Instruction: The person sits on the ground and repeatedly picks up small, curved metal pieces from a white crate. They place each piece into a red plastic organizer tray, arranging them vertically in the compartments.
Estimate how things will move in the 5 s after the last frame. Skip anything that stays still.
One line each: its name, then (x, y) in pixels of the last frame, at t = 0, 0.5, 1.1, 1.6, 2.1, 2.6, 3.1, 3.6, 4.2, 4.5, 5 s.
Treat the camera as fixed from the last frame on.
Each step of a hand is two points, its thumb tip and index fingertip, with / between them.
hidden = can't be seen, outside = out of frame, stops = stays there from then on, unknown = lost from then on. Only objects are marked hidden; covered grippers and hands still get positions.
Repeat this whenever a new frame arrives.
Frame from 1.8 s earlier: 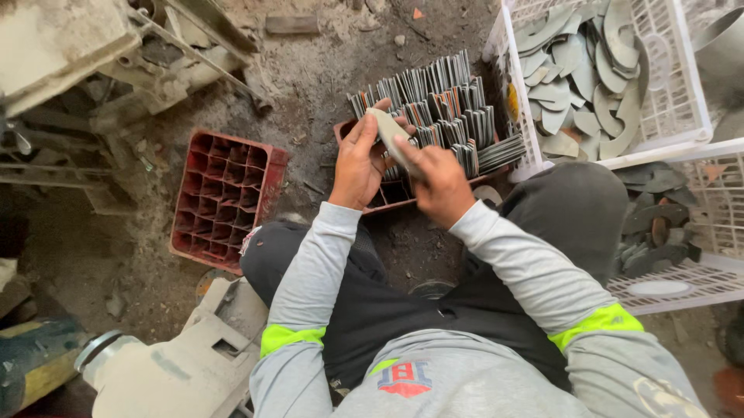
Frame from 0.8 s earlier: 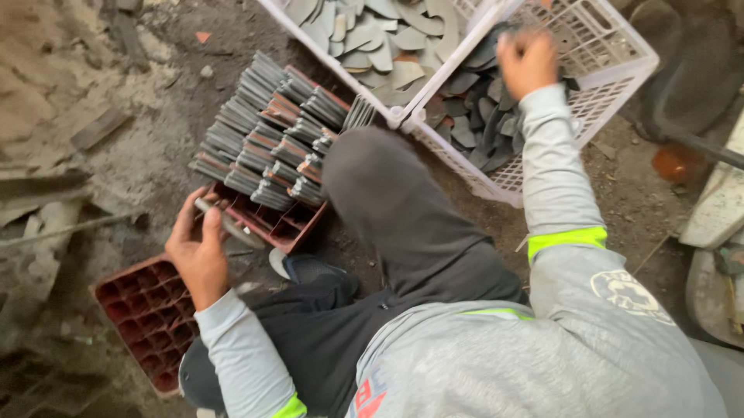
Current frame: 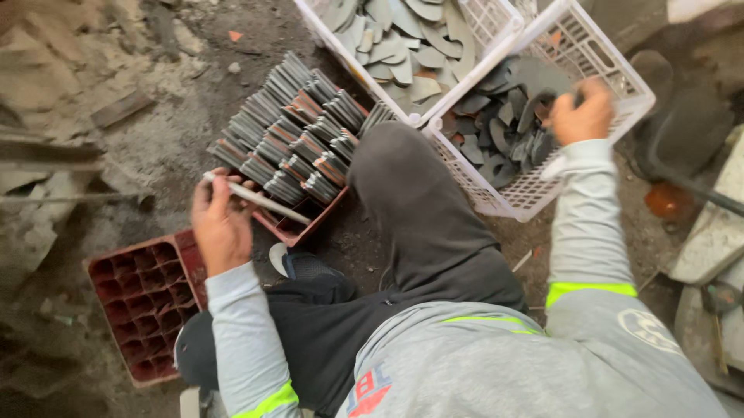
light gray curved metal plate stack: (258, 200) (299, 193) (262, 179) (252, 180) (258, 186) (292, 196) (296, 196) (301, 197) (299, 198) (305, 200) (305, 200)
dark gray curved metal plate: (544, 81) (295, 161) (275, 171) (263, 174) hidden hidden hidden hidden hidden hidden hidden
left hand: (219, 178)/(221, 170) (248, 175)/(252, 166) (239, 170)/(233, 147) (238, 172)/(237, 148) (252, 181)/(232, 159) (293, 193)/(275, 177) (303, 192)/(283, 178) (312, 200)/(291, 185) (311, 194)/(279, 180) (181, 183)/(166, 163) (205, 220)/(191, 199)
right hand: (560, 94)/(560, 93) (311, 165)/(307, 156) (296, 187)/(268, 167) (291, 204)/(256, 175) (294, 197)/(262, 159) (303, 174)/(285, 145) (303, 180)/(287, 154) (304, 184)/(289, 161) (307, 169)/(294, 146) (362, 87)/(347, 72) (421, 168)/(410, 133)

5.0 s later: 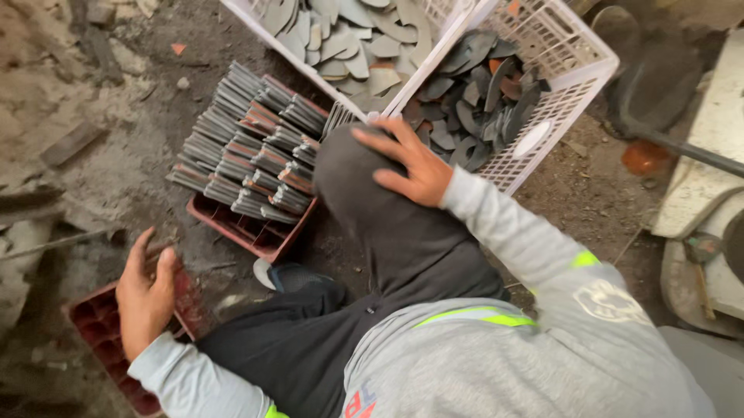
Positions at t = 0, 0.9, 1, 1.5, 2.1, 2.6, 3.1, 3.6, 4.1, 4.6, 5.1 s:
light gray curved metal plate: hidden hidden hidden outside (277, 195) (194, 148) (247, 210) (234, 172) (205, 193) (197, 202) (192, 219)
yellowish gray curved metal plate: hidden hidden hidden hidden (251, 186) (243, 113) (234, 135) (219, 124) (208, 187) hidden hidden
left hand: (172, 257)/(155, 236) (183, 246)/(167, 229) (184, 245)/(167, 229) (229, 209)/(208, 188) (262, 187)/(268, 167) (239, 181)/(226, 166) (233, 186)/(228, 166) (199, 185)/(202, 175) (173, 201)/(171, 169) (172, 212)/(167, 176) (151, 216)/(143, 195)
right hand: (384, 175)/(367, 140) (347, 40)/(362, 29) (354, 35)/(367, 22) outside (273, 167)/(236, 166) (267, 125)/(268, 127) (254, 155)/(249, 148) (246, 151)/(232, 144) (251, 217)/(211, 196) (253, 227)/(204, 207) (442, 61)/(448, 67)

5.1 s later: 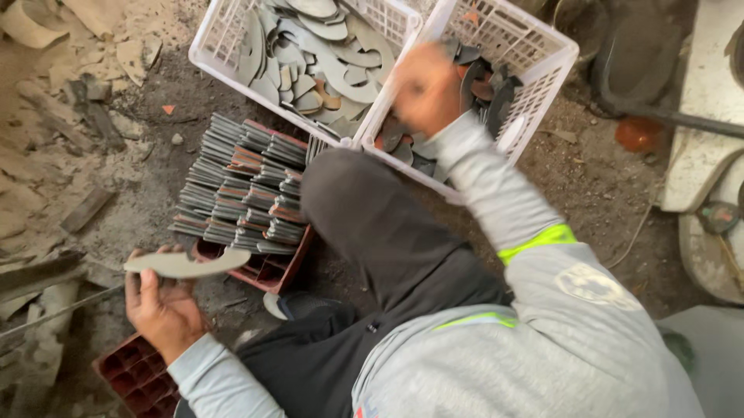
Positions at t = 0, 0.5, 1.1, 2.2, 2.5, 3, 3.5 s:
light gray curved metal plate: (186, 266) (215, 266) (265, 230) (230, 234) (212, 247) (217, 250) (210, 253)
dark gray curved metal plate: (500, 107) (487, 102) (247, 221) (220, 241) (202, 257) (203, 261) (197, 266)
left hand: (146, 269)/(139, 251) (182, 262)/(176, 245) (214, 228)/(216, 220) (203, 238)/(200, 215) (179, 247)/(176, 228) (183, 248)/(174, 225) (174, 248)/(168, 224)
right hand: (394, 82)/(401, 86) (468, 82)/(462, 74) (279, 209)/(281, 194) (254, 249)/(225, 226) (255, 259)/(220, 246) (255, 270)/(211, 250) (266, 273)/(212, 255)

